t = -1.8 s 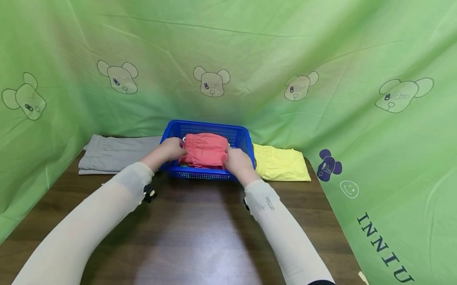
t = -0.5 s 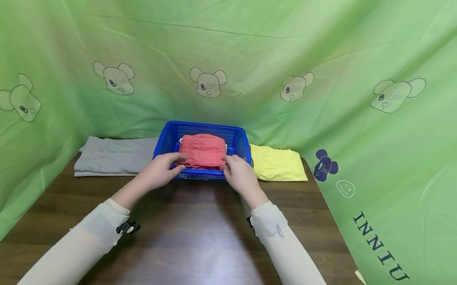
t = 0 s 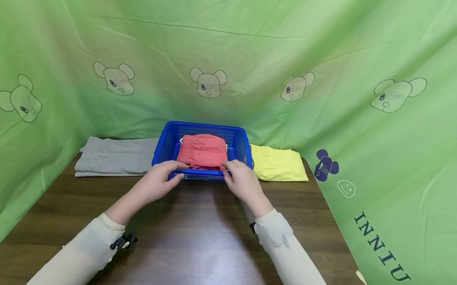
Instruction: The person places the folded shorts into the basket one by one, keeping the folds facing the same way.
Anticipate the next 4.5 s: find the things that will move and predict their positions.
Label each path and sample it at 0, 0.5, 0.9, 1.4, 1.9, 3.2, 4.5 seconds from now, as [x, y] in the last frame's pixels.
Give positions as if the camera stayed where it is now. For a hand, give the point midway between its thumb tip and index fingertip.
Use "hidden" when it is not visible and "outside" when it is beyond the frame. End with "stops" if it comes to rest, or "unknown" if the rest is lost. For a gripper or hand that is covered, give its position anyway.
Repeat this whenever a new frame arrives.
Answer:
left hand: [189, 173] [199, 187] [210, 193] [232, 206] [258, 211] [281, 184] [269, 173]
right hand: [227, 169] [236, 173] [247, 175] [259, 177] [274, 178] [291, 174] [291, 168]

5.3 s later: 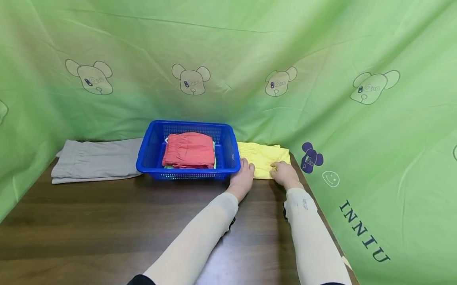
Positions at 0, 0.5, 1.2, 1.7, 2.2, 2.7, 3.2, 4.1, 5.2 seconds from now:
folded yellow shorts: [262, 159] [263, 163] [264, 167] [266, 170] [266, 175] [267, 179] [267, 183] [266, 191] [259, 198]
left hand: [254, 169] [256, 173] [257, 181] [260, 186] [260, 189] [260, 192] [260, 197] [259, 206] [251, 214]
right hand: [277, 168] [279, 172] [279, 176] [281, 180] [282, 183] [283, 187] [284, 193] [284, 201] [278, 208]

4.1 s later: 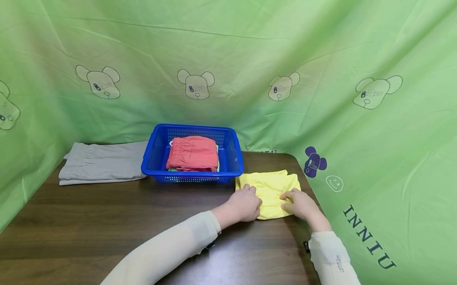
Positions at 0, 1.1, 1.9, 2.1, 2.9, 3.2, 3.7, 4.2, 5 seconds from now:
folded yellow shorts: [268, 194] [262, 200] [254, 202] [251, 203] [242, 204] [237, 204] [231, 204] [223, 205] [211, 206]
left hand: [262, 210] [254, 217] [244, 220] [241, 221] [232, 220] [227, 220] [218, 220] [208, 221] [193, 222]
right hand: [287, 205] [281, 211] [272, 213] [270, 214] [260, 216] [257, 217] [249, 217] [241, 218] [230, 222]

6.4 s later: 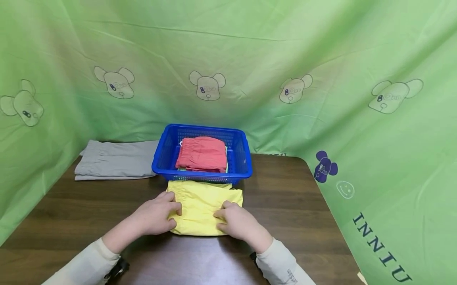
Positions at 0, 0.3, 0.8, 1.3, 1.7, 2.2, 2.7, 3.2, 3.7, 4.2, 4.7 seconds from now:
left hand: [179, 221] [182, 215] [181, 210] [172, 203] [171, 202] [174, 206] [175, 206] [173, 203] [171, 202] [176, 207] [179, 203]
right hand: [220, 223] [222, 221] [226, 217] [240, 210] [245, 212] [243, 212] [241, 209] [238, 207] stops

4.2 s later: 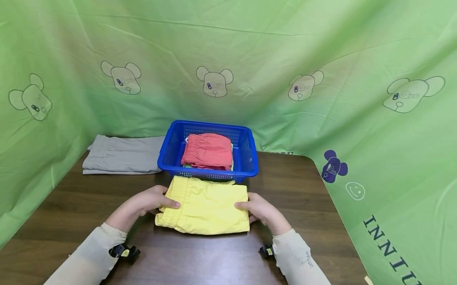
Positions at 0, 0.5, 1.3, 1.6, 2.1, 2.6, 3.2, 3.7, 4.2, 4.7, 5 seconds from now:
folded yellow shorts: [206, 206] [207, 205] [208, 206] [208, 205] [208, 205] [209, 202] [210, 194] [212, 181] [211, 167] [212, 156] [212, 151]
left hand: [181, 205] [184, 200] [184, 203] [183, 201] [183, 200] [182, 196] [183, 187] [185, 174] [185, 159] [187, 149] [189, 145]
right hand: [239, 205] [240, 205] [242, 205] [243, 203] [244, 200] [246, 196] [248, 190] [252, 177] [251, 163] [250, 154] [249, 148]

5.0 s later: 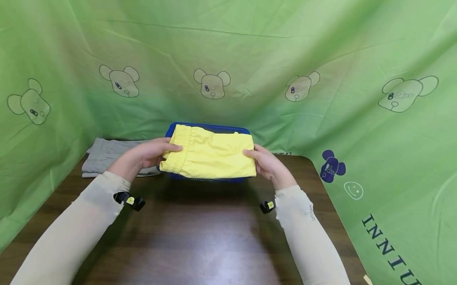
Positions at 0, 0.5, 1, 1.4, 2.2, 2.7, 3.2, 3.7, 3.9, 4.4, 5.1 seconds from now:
folded yellow shorts: [211, 153] [209, 148] [209, 143] [209, 143] [210, 144] [209, 146] [209, 148] [209, 149] stops
left hand: [187, 146] [186, 139] [187, 135] [188, 135] [190, 137] [190, 138] [190, 140] [187, 140] [185, 139] [185, 140] [186, 145]
right hand: [247, 149] [244, 143] [243, 139] [243, 139] [242, 141] [240, 142] [239, 145] [240, 147] [240, 148] [241, 150] [243, 151]

